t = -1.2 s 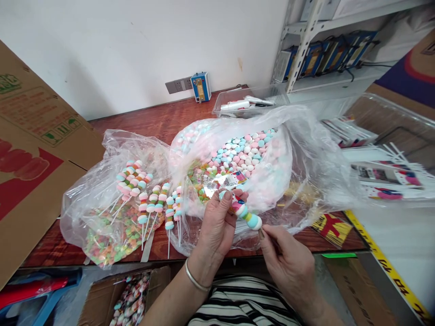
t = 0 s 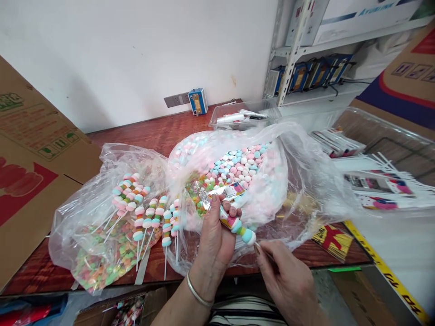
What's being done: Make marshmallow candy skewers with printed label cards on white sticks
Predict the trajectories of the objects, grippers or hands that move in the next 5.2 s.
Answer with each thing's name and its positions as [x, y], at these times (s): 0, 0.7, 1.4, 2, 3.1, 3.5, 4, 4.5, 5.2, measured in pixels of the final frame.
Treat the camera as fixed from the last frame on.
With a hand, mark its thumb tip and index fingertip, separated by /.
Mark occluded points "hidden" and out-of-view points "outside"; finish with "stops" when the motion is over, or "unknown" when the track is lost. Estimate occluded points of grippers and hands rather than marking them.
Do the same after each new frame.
marshmallow candy skewer: [238, 226] [240, 226] [243, 227] [240, 229] [236, 215] [229, 215] [229, 218] [232, 223] [238, 220]
printed clear candy wrapper: [217, 207] [228, 211] [229, 212] [227, 210] [228, 205] [222, 206] [219, 209] [221, 215] [228, 211]
left hand: [218, 195]/[222, 197] [220, 197]/[226, 197] [227, 201]/[230, 195] [225, 199]/[233, 201] [235, 203]/[242, 204] [209, 191]/[215, 186] [204, 187]/[206, 184] [194, 186]/[201, 185] [205, 189]/[207, 189]
right hand: [260, 250]/[256, 246] [257, 246]/[255, 257] [259, 247]/[257, 260] [255, 254]/[244, 229] [254, 246]/[248, 253] [256, 244]/[245, 252] [255, 253]/[248, 252] [263, 246]/[259, 257] [266, 248]/[262, 257]

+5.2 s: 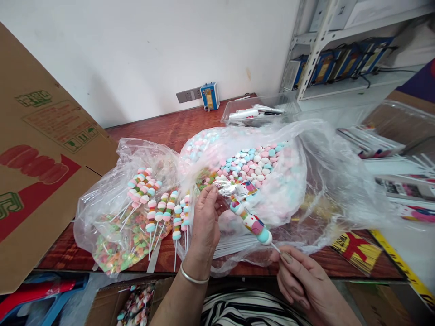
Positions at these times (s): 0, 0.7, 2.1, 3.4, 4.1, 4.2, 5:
marshmallow candy skewer: [250, 221] [247, 222] [257, 207] [265, 216] [267, 212] [268, 212] [257, 225]
printed clear candy wrapper: [241, 211] [241, 215] [253, 200] [263, 210] [263, 206] [264, 206] [253, 219]
left hand: [217, 188]/[220, 187] [240, 194]/[244, 200] [257, 206]/[256, 207] [277, 228]/[279, 223] [278, 228]/[259, 198] [277, 226]/[260, 201] [256, 207]/[257, 192]
right hand: [281, 252]/[276, 261] [268, 250]/[261, 250] [280, 235]/[273, 244] [286, 246]/[280, 247] [285, 247]/[279, 244] [286, 249]/[279, 245] [267, 236]/[268, 249]

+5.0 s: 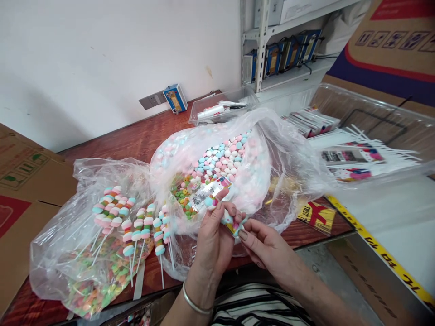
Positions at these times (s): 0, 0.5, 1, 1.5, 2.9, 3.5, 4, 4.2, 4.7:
marshmallow candy skewer: [228, 220] [225, 219] [218, 216] [216, 223] [225, 218] [227, 222] [216, 206] [216, 214] [219, 205]
printed clear candy wrapper: [224, 216] [221, 215] [214, 211] [212, 218] [223, 217] [225, 220] [213, 204] [213, 210] [217, 203]
left hand: [223, 203]/[223, 188] [213, 203]/[218, 192] [222, 205]/[227, 200] [203, 195]/[206, 190] [216, 204]/[220, 195] [221, 206]/[230, 200] [227, 207]/[228, 200] [198, 197]/[205, 192] [225, 209]/[225, 198]
right hand: [238, 228]/[243, 240] [239, 231]/[242, 242] [242, 237]/[237, 243] [238, 244]/[233, 248] [232, 231]/[232, 235] [228, 228]/[231, 238] [236, 229]/[232, 232] [238, 236]/[234, 242] [234, 225]/[229, 228]

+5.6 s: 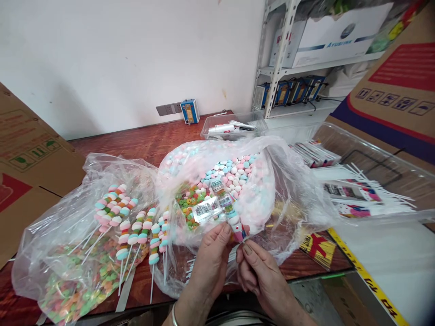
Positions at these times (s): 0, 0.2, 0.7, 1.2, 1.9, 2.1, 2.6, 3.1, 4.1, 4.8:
marshmallow candy skewer: [232, 217] [231, 214] [225, 214] [223, 220] [213, 221] [178, 212] [161, 256] [232, 216] [237, 216] [258, 231]
printed clear candy wrapper: [230, 215] [229, 210] [223, 212] [221, 217] [212, 219] [177, 211] [160, 255] [232, 214] [238, 214] [261, 230]
gold twist tie: hidden hidden hidden hidden hidden hidden hidden hidden [283, 251] [278, 262]
left hand: [230, 224]/[242, 225] [236, 227]/[239, 233] [236, 227]/[236, 234] [237, 241]/[239, 235] [232, 244]/[233, 242] [202, 228]/[201, 226] [193, 281]/[193, 282] [247, 238]/[246, 231] [237, 235]/[240, 238] [236, 239]/[245, 239]
right hand: [244, 245]/[238, 261] [240, 248]/[236, 267] [242, 237]/[242, 227] [236, 239]/[233, 241] [232, 240]/[221, 242] [236, 244]/[234, 252] [252, 262]/[249, 265] [290, 221]/[279, 206] [290, 254]/[285, 258] [286, 269]/[281, 272]

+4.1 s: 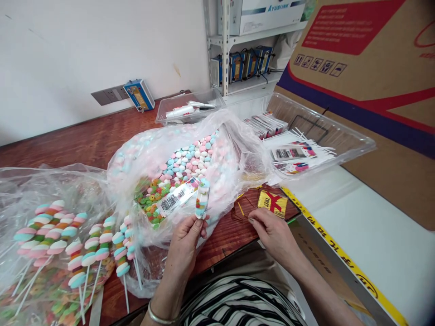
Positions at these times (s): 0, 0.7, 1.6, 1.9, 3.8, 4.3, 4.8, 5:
marshmallow candy skewer: [202, 199] [222, 208] [222, 202] [215, 200] hidden [148, 274] hidden hidden
printed clear candy wrapper: [203, 197] [225, 207] [225, 198] [216, 197] hidden [148, 274] hidden hidden
gold twist tie: [247, 218] [239, 231] [212, 223] [212, 222] hidden hidden hidden hidden
left hand: [203, 218]/[208, 219] [203, 222]/[211, 219] [206, 222]/[210, 218] [210, 220]/[212, 221] [149, 265]/[197, 224] [133, 279]/[155, 257] outside outside
right hand: [253, 218]/[250, 223] [245, 235]/[241, 239] [214, 223]/[218, 229] [215, 219]/[216, 224] unknown

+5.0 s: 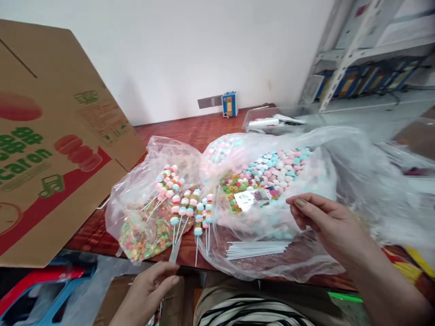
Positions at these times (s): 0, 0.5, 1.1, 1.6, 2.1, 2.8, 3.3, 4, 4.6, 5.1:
printed clear candy wrapper: [255, 197] [255, 197] [255, 197] [252, 199] [252, 197] [266, 197] [266, 215] [268, 213] [260, 211] [262, 215]
right hand: [295, 202]/[290, 205] [346, 224]/[336, 213] outside [274, 193]/[269, 177] [270, 187]/[264, 186] [286, 200]/[282, 199] [285, 212]/[294, 229] [293, 210]/[293, 222] [301, 224]/[288, 217] [289, 223]/[282, 223]

